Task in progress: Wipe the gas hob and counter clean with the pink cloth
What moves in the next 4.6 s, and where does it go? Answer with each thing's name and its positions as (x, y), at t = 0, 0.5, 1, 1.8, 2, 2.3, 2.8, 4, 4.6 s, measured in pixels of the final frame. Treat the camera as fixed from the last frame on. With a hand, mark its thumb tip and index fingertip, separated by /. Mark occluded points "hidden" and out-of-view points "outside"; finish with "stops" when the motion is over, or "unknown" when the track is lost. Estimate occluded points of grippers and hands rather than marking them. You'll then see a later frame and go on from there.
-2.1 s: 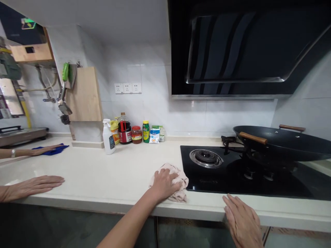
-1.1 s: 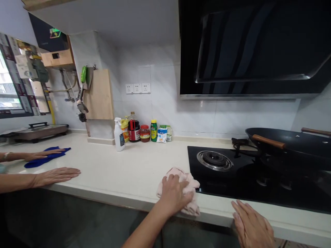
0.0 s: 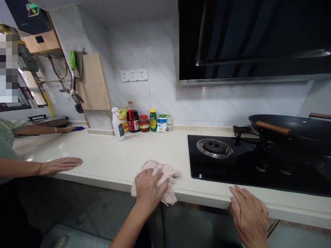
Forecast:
pink cloth: (158, 180) (206, 190) (195, 187) (206, 168) (203, 158) (198, 152) (202, 164) (189, 182) (265, 191)
left hand: (166, 180)/(164, 174) (228, 210)/(219, 193) (170, 174)/(172, 167) (178, 182)/(176, 171) (178, 182)/(176, 170) (178, 182)/(177, 170) (177, 179)/(176, 169) (169, 173)/(173, 168) (171, 173)/(172, 166)
right hand: (234, 200)/(232, 188) (238, 191)/(229, 183) (204, 203)/(199, 182) (195, 161)/(198, 155) (193, 153)/(197, 148) (188, 148)/(195, 145) (195, 161)/(198, 155) (184, 186)/(183, 175) (261, 188)/(268, 182)

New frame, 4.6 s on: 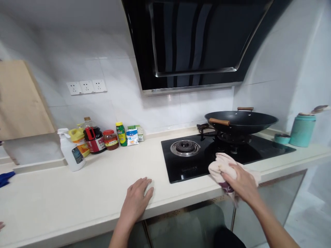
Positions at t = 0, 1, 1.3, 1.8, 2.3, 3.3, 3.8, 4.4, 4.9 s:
pink cloth: (228, 174) (177, 201) (211, 192) (227, 183) (171, 197) (171, 174) (175, 178) (177, 165) (177, 166)
left hand: (150, 189)/(151, 181) (150, 189)/(150, 181) (150, 189)/(150, 181) (151, 189)/(151, 181) (149, 190)/(151, 182) (150, 189)/(151, 181) (150, 182)/(147, 170) (181, 169)/(177, 161) (180, 171)/(177, 166)
right hand: (224, 173)/(228, 166) (182, 209)/(177, 203) (215, 200)/(212, 193) (223, 195)/(227, 183) (172, 214)/(169, 197) (164, 178)/(168, 166) (201, 179)/(201, 172) (208, 186)/(204, 179) (208, 186)/(203, 179)

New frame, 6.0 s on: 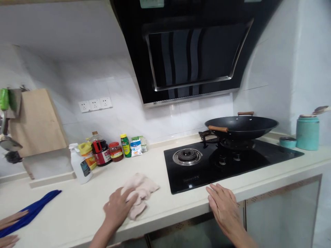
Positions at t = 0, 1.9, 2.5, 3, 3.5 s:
pink cloth: (137, 192) hidden (176, 207) (163, 213) (141, 220)

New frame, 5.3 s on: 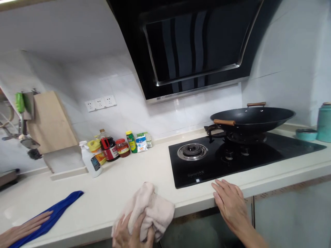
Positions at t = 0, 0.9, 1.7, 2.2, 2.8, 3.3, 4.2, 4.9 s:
pink cloth: hidden (185, 203) (180, 201) (173, 201) (201, 192) (188, 179) (226, 179) (176, 201)
right hand: (216, 194)/(212, 185) (217, 194)/(213, 186) (216, 194)/(212, 186) (166, 186)/(163, 179) (195, 188)/(193, 182) (179, 178)/(179, 170) (221, 176)/(219, 170) (171, 206)/(170, 199)

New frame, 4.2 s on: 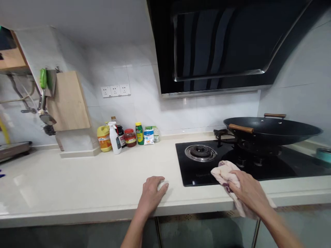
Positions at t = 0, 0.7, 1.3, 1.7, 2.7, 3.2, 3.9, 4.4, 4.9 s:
pink cloth: (235, 185) (184, 197) (249, 191) (228, 190) (218, 196) (212, 195) (203, 186) (199, 175) (193, 168)
right hand: (230, 181)/(229, 174) (178, 201)/(178, 194) (246, 188)/(249, 183) (227, 194)/(230, 187) (218, 199)/(218, 190) (206, 189)/(203, 182) (195, 178)/(193, 172) (189, 169)/(189, 164) (183, 163)/(185, 158)

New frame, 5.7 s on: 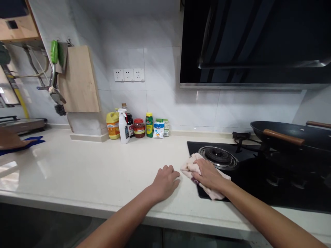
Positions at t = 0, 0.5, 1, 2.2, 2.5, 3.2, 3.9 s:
pink cloth: (204, 175) (173, 194) (170, 158) (181, 192) (197, 182) (190, 149) (205, 175)
left hand: (178, 178)/(180, 176) (176, 160)/(176, 159) (172, 163)/(174, 156) (175, 159)/(176, 161) (179, 167)/(179, 168) (179, 178)/(177, 176) (183, 181)/(182, 176)
right hand: (194, 172)/(194, 166) (167, 198)/(162, 182) (164, 157)/(164, 152) (194, 204)/(179, 192) (193, 177)/(188, 170) (187, 145)/(191, 142) (199, 172)/(199, 164)

